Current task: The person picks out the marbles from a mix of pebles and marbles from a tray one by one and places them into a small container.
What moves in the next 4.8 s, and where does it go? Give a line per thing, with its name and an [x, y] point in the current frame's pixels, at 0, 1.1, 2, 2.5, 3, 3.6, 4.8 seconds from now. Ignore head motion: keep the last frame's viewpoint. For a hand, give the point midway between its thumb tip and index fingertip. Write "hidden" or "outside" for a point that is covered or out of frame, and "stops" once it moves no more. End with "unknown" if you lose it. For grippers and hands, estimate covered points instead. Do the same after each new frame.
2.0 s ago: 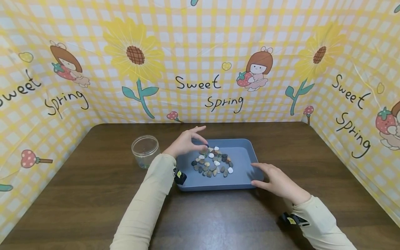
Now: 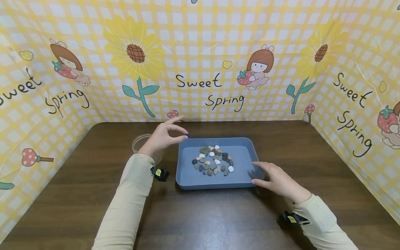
dark blue marble: [188, 135] [155, 134] [155, 142] hidden hidden hidden [146, 161]
left hand: [181, 136] [150, 137] [149, 142] [150, 136] [174, 131] [198, 136] [202, 152]

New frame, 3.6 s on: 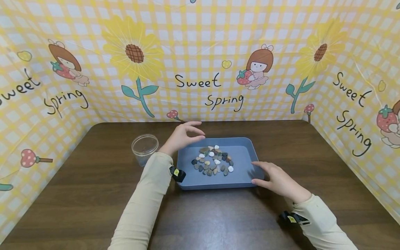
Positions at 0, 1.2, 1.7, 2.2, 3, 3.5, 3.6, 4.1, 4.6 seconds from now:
clear glass marble: hidden hidden hidden [208, 151] [207, 146] [208, 140] [208, 139] [206, 135] [201, 133]
left hand: [198, 136] [202, 152] [200, 153] [200, 154] [200, 146] [201, 141] [201, 140] [199, 136] [194, 133]

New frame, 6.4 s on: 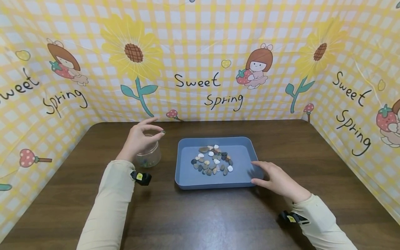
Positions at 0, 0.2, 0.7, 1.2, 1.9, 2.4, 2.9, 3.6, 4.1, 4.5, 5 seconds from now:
clear glass marble: [164, 132] [160, 133] [154, 137] [155, 141] hidden hidden hidden hidden hidden hidden hidden
left hand: [157, 133] [154, 134] [147, 138] [148, 141] [157, 132] [181, 132] [197, 133] [206, 142] [208, 146] [210, 150] [211, 153]

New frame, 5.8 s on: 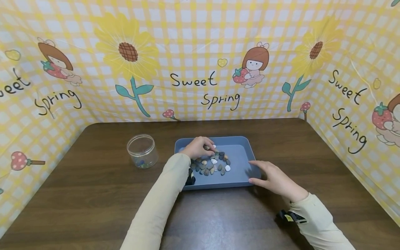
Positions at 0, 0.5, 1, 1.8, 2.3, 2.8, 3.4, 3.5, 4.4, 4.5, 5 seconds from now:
small translucent marble: [214, 152] [214, 148] [214, 145] [212, 140] [206, 137] [192, 136] [172, 134] [166, 134] [144, 139] [142, 140] [138, 146]
left hand: [208, 153] [206, 149] [207, 146] [205, 141] [199, 139] [186, 137] [165, 134] [160, 134] [138, 139] [136, 141] [133, 146]

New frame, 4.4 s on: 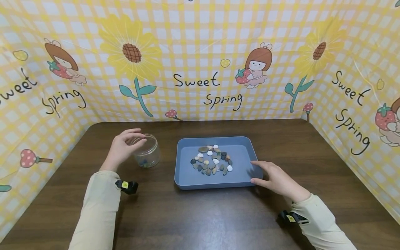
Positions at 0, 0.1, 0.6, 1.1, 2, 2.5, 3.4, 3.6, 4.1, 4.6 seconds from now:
small translucent marble: [146, 138] [145, 140] [141, 145] hidden hidden hidden hidden hidden hidden hidden
left hand: [141, 139] [139, 140] [136, 146] [135, 145] [174, 133] [192, 132] [208, 141] [208, 145] [207, 147] [207, 149]

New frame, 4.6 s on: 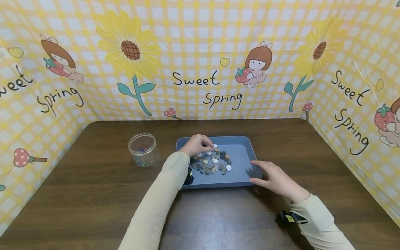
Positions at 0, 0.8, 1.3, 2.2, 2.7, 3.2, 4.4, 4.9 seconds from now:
pale glass marble: hidden hidden [213, 153] [212, 147] [211, 143] [210, 140] [200, 136] [193, 135]
left hand: [207, 148] [207, 152] [207, 154] [206, 148] [204, 144] [203, 141] [193, 138] [187, 136]

